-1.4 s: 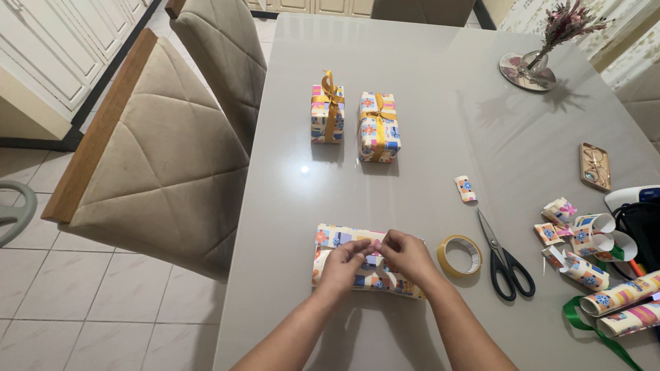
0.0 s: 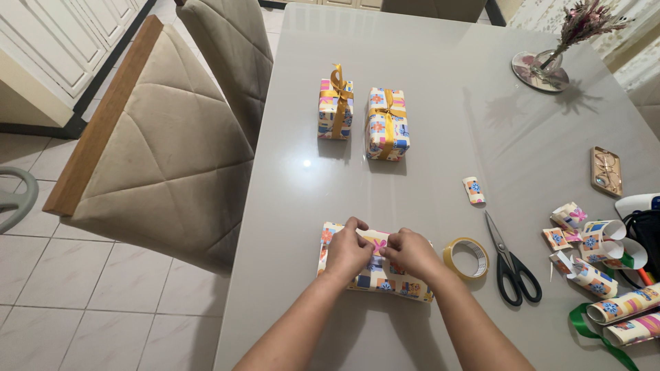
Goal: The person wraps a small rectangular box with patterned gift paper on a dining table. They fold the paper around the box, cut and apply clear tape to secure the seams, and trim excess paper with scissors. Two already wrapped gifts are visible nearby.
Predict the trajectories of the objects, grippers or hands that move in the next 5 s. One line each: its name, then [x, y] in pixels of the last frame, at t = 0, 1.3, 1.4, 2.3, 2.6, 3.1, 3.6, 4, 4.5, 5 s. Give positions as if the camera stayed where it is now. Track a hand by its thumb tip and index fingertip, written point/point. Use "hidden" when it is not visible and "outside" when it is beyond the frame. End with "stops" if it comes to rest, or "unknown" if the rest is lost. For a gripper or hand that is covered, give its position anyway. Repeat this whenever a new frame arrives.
box in patterned gift paper, without ribbon: [374, 262] [373, 261] [375, 262] [371, 261] [372, 259] [375, 257] [373, 257] [372, 250] stops
left hand: [372, 247]/[365, 230] [373, 259]/[358, 228] [363, 254]/[355, 226] [354, 271]/[343, 242] [361, 266]/[348, 231] [360, 268]/[340, 237] [359, 293]/[365, 277] [363, 291]/[368, 273] [367, 289]/[367, 271] [362, 286]/[367, 271]
right hand: [379, 251]/[392, 254] [380, 259]/[403, 249] [388, 261]/[409, 246] [404, 252]/[400, 236] [373, 270]/[369, 246] [381, 271]/[404, 236] [378, 296]/[377, 273] [372, 290]/[376, 274] stops

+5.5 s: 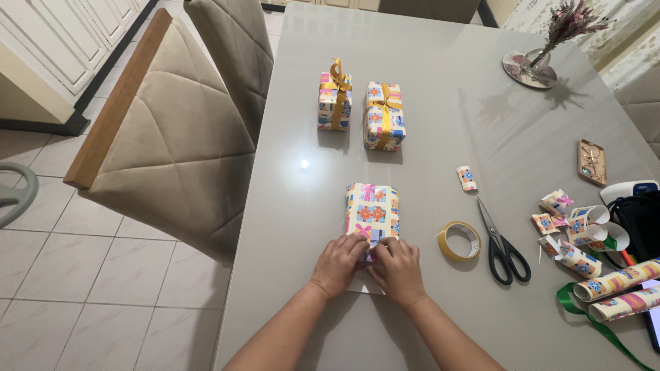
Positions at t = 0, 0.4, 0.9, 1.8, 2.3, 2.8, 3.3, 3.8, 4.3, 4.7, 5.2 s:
box in patterned gift paper, without ribbon: [371, 229] [370, 225] [375, 223] [376, 218] [376, 216] [379, 211] [377, 205] [375, 205] [374, 208] [375, 205] [379, 204]
left hand: [359, 262]/[365, 244] [348, 262]/[336, 247] [343, 258]/[338, 256] [356, 262]/[355, 250] [372, 254]/[393, 232] [391, 245]/[410, 227] [380, 244]/[414, 226] [397, 240]/[410, 215] [393, 242]/[409, 216] [389, 242]/[395, 210] [384, 236]/[394, 211]
right hand: [368, 270]/[375, 250] [362, 263]/[367, 245] [364, 262]/[368, 243] [366, 257]/[371, 238] [393, 262]/[412, 251] [410, 249]/[416, 250] [414, 241]/[418, 242] [410, 242]/[417, 248] [416, 263]/[423, 267] [399, 248]/[403, 230] [396, 247]/[403, 228]

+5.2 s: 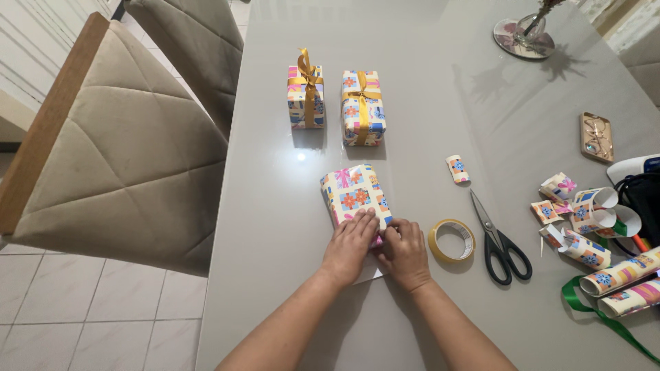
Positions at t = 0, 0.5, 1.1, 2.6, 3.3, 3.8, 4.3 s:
left hand: [365, 242]/[373, 215] [352, 254]/[336, 227] [354, 251]/[335, 239] [341, 253]/[339, 253] [345, 247]/[333, 243] [346, 252]/[338, 250] [346, 253]/[338, 253]
right hand: [379, 252]/[384, 232] [375, 249]/[375, 232] [363, 249]/[364, 225] [364, 249]/[363, 219] [362, 249]/[363, 219] [442, 224]/[455, 206] [365, 272]/[354, 251]

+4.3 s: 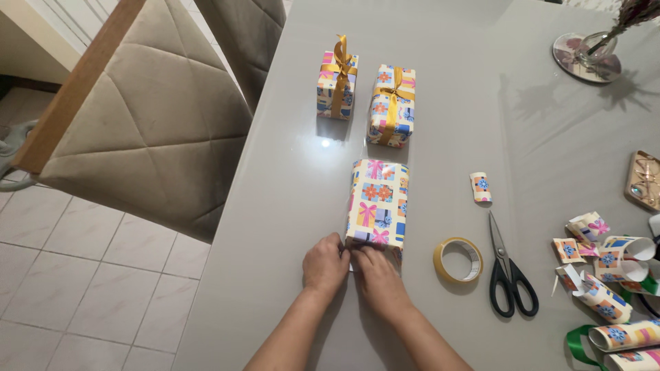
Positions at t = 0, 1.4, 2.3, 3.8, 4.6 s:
box in patterned gift paper, without ribbon: [377, 207] [366, 200] [366, 198] stops
left hand: [346, 251]/[338, 249] [354, 242]/[367, 225] stops
right hand: [361, 273]/[354, 250] [364, 254]/[365, 243] [363, 256]/[375, 249] [371, 264]/[367, 255] [397, 274]/[396, 260]

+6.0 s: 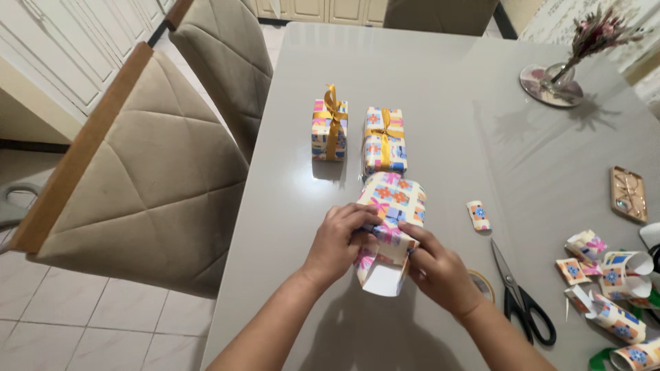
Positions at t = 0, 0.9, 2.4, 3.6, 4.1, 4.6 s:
box in patterned gift paper, without ribbon: [389, 225] [415, 256] [387, 273] [389, 275] [390, 274] [398, 249]
left hand: [372, 238]/[378, 219] [391, 271]/[396, 241] [387, 267]/[381, 244] [390, 271]/[389, 259] [387, 254]/[388, 261] [396, 241]/[392, 245]
right hand: [407, 261]/[415, 257] [432, 279]/[466, 241] [427, 268]/[418, 244] [408, 269]/[406, 259] [414, 236]/[417, 233] [418, 223]/[427, 216]

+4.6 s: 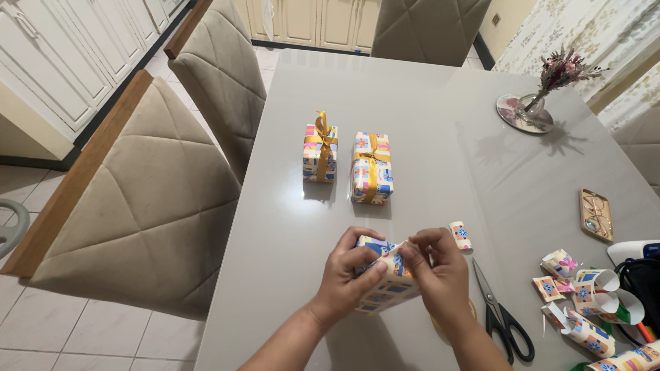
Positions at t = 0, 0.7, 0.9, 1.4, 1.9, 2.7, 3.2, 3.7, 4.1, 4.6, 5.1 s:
box in patterned gift paper, without ribbon: [386, 275] [369, 232] [359, 244] [356, 260] [354, 264] [356, 266] stops
roll of yellowish clear tape: [454, 317] [454, 317] [454, 317] [454, 317] [454, 317] [454, 317] [477, 318] outside outside outside outside
left hand: [384, 267]/[380, 271] [355, 274]/[354, 274] [345, 289]/[346, 289] [345, 318]/[347, 310] [340, 328]/[346, 319] [350, 336]/[345, 329] [424, 347]/[428, 332] outside/[507, 312] [520, 361]/[516, 345] [519, 347]/[514, 337] [499, 317]/[505, 315]
right hand: [404, 248]/[413, 242] [374, 277]/[383, 270] [367, 293]/[372, 287] [354, 320]/[359, 315] [356, 333]/[360, 329] [474, 326]/[462, 307] [478, 328]/[480, 309] [515, 345]/[500, 316] [525, 349]/[502, 323] [516, 338]/[501, 318] [500, 317]/[486, 302]

